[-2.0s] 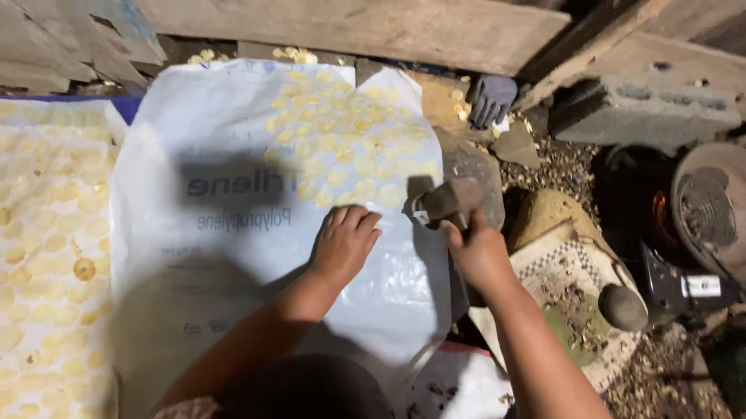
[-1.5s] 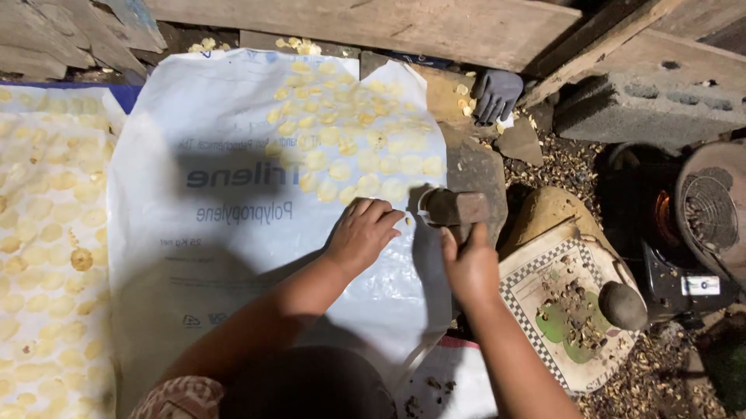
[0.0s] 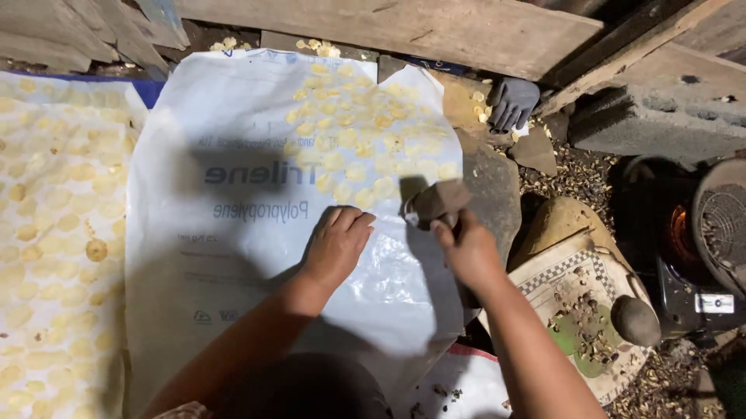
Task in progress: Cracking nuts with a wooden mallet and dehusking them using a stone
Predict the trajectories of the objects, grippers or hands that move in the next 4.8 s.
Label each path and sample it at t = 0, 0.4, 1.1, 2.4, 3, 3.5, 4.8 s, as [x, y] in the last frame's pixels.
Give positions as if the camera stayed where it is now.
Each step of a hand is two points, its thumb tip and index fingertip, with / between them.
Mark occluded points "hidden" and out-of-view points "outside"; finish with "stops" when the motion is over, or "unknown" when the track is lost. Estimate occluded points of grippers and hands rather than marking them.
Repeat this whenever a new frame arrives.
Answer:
wooden-handled mallet: [443, 207] [439, 218] [426, 205] [398, 224] [376, 221] [373, 208] [372, 205]
left hand: [373, 227]/[373, 215] [385, 233]/[387, 222] [372, 241]/[373, 229] [352, 239]/[356, 231] [321, 222]/[315, 196] [318, 218]/[316, 198] [316, 218]/[318, 198]
right hand: [431, 226]/[453, 226] [429, 238]/[453, 236] [416, 233]/[441, 232] [391, 240]/[417, 238] [368, 243]/[392, 234] [366, 230]/[391, 224] [370, 222]/[393, 216]

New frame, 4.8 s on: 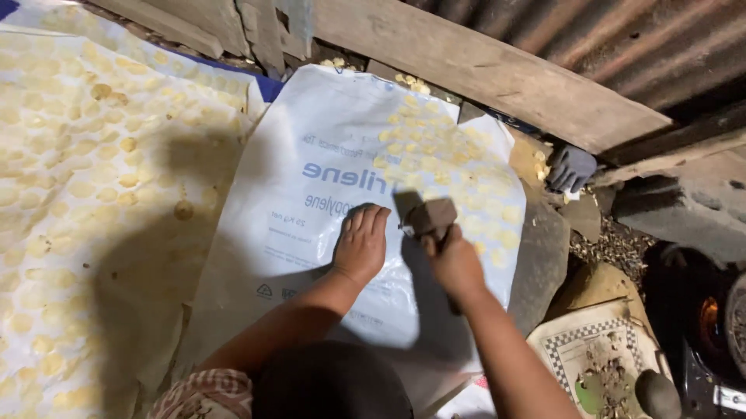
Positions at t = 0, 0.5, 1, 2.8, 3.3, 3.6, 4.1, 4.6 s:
wooden-handled mallet: [432, 221] [440, 252] [482, 261] hidden [602, 311] stops
white printed plastic sheet: [361, 230] [373, 230] [377, 197] [561, 236] stops
round grey stone: [657, 396] [657, 396] [657, 396] [657, 396] [657, 396] [657, 396] [666, 357] [654, 403]
left hand: [383, 222]/[390, 205] [396, 228]/[392, 201] [424, 193]/[399, 145] unknown
right hand: [429, 236]/[449, 235] [437, 275]/[457, 273] [474, 280]/[494, 279] outside [709, 306]/[712, 319] [710, 301]/[702, 299] [694, 365]/[694, 349] [695, 409]/[685, 395]

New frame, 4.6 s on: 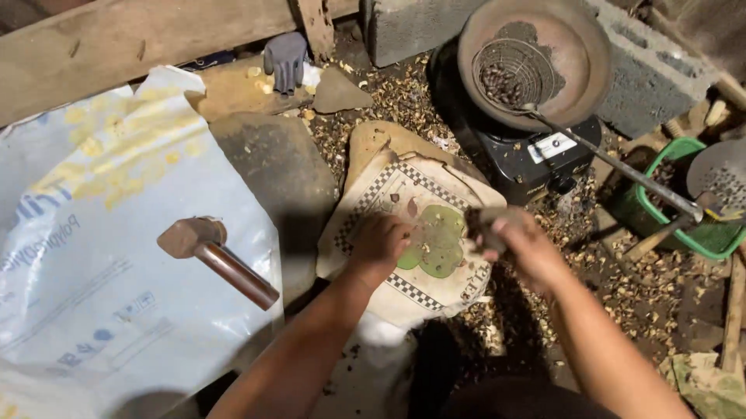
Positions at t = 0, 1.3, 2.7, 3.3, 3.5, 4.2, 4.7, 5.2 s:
round grey stone: [490, 229] [426, 233] [420, 233] [417, 225] [418, 223] [406, 222] [430, 199] [447, 206]
left hand: [412, 242]/[409, 233] [400, 240]/[401, 233] [391, 240]/[390, 231] [386, 241]/[392, 229] [391, 238]/[392, 216] [405, 261]/[374, 219] stops
right hand: [491, 222]/[495, 208] [423, 249]/[429, 221] [416, 247]/[426, 226] [417, 240]/[423, 216] [418, 235]/[426, 215] [409, 239]/[412, 214] [429, 222]/[424, 195] [428, 254]/[430, 246]

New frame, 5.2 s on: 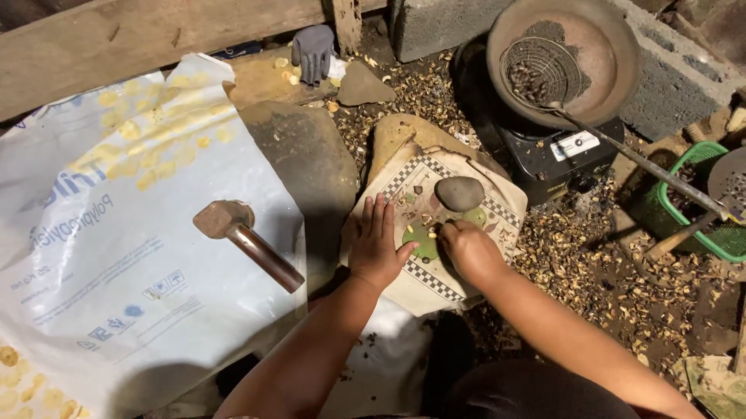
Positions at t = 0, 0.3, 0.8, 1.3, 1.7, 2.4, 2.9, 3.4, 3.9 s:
wooden-handled mallet: [244, 237] [244, 237] [244, 237] [244, 237] [244, 237] [244, 237] [243, 233] [229, 173] [234, 167]
white printed plastic sheet: [146, 223] [146, 223] [146, 223] [146, 223] [146, 223] [146, 223] [137, 259] [134, 256] [119, 258]
left hand: [418, 246]/[392, 205] [440, 236]/[440, 228] [424, 232]/[428, 228] [411, 243]/[410, 237] [414, 235]/[418, 229] [300, 150]/[320, 141] [152, 212]/[148, 202] [239, 186]/[234, 181] [208, 211]/[203, 203]
right hand: [444, 245]/[446, 238] [463, 241]/[464, 235] [459, 242]/[455, 237] [452, 248]/[450, 243] [432, 253]/[431, 243] [417, 190]/[407, 169] [251, 243]/[269, 227] [254, 190]/[276, 198] [249, 187]/[279, 180]

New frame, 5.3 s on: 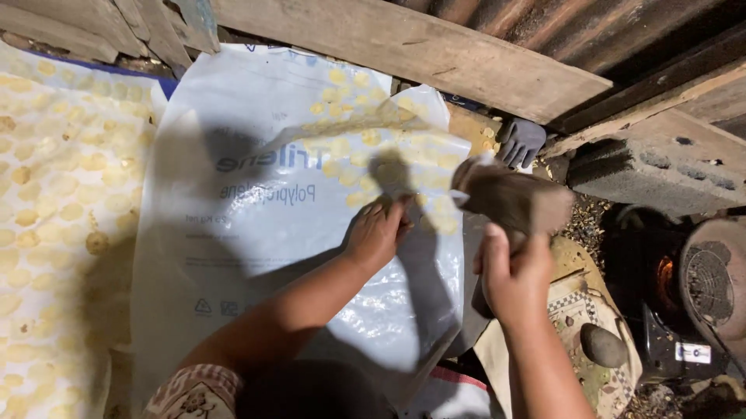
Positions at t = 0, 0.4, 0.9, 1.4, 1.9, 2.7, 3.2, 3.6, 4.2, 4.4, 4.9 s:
wooden-handled mallet: [515, 207] [429, 228] [450, 219] [419, 215] [414, 230] [456, 241] stops
white printed plastic sheet: [297, 215] [301, 224] [304, 224] [304, 227] [716, 309] stops
long-handled wire strainer: [709, 283] [709, 283] [709, 283] [709, 283] [709, 283] [720, 273] outside outside [701, 351] [714, 349] outside
batch of roasted nuts: hidden hidden hidden hidden hidden [698, 268] [717, 268] [734, 268] [581, 312] [576, 316] [576, 316]
left hand: [410, 226]/[404, 206] [378, 234]/[381, 228] [372, 227]/[378, 195] [353, 230]/[356, 210] [347, 243]/[353, 218] [522, 320]/[540, 292] [557, 382]/[586, 360] [546, 349]/[556, 307] [570, 353]/[571, 290] [570, 349]/[573, 287] [565, 349]/[566, 294]
right hand: [485, 230]/[478, 255] [419, 246]/[440, 248] [426, 232]/[429, 242] [403, 235]/[426, 235] [411, 262]/[428, 248] outside/[735, 382] outside outside outside outside outside

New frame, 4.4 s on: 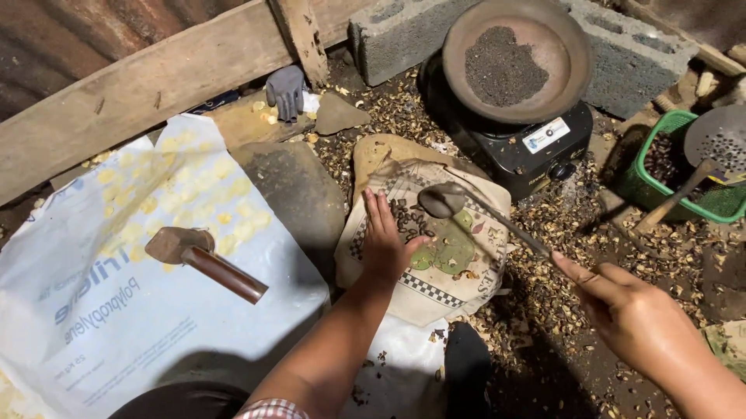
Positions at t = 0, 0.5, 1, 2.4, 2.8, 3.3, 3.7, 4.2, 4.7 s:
long-handled wire strainer: [408, 192] outside outside stops
perforated metal spatula: [718, 143] [718, 143] [725, 126] [701, 155] [707, 146] [710, 143] [693, 96] [581, 23] [539, 7]
scoop of dark raw nuts: hidden hidden hidden [656, 143] [664, 133] [676, 129] [656, 89] [489, 64] [494, 53]
left hand: [430, 240]/[380, 194] [420, 245]/[386, 203] [416, 248]/[391, 208] [414, 245]/[391, 205] [414, 245]/[391, 205] [414, 242]/[392, 203] [416, 245]/[393, 207] [414, 250]/[393, 208] [414, 252]/[393, 210]
right hand: [590, 302]/[563, 253] [686, 274]/[710, 272] [654, 196]/[656, 197] [714, 240]/[700, 234] [721, 238]/[704, 229] [733, 253]/[723, 238] [731, 227]/[720, 210] [598, 143]/[603, 119] [577, 152]/[582, 119]

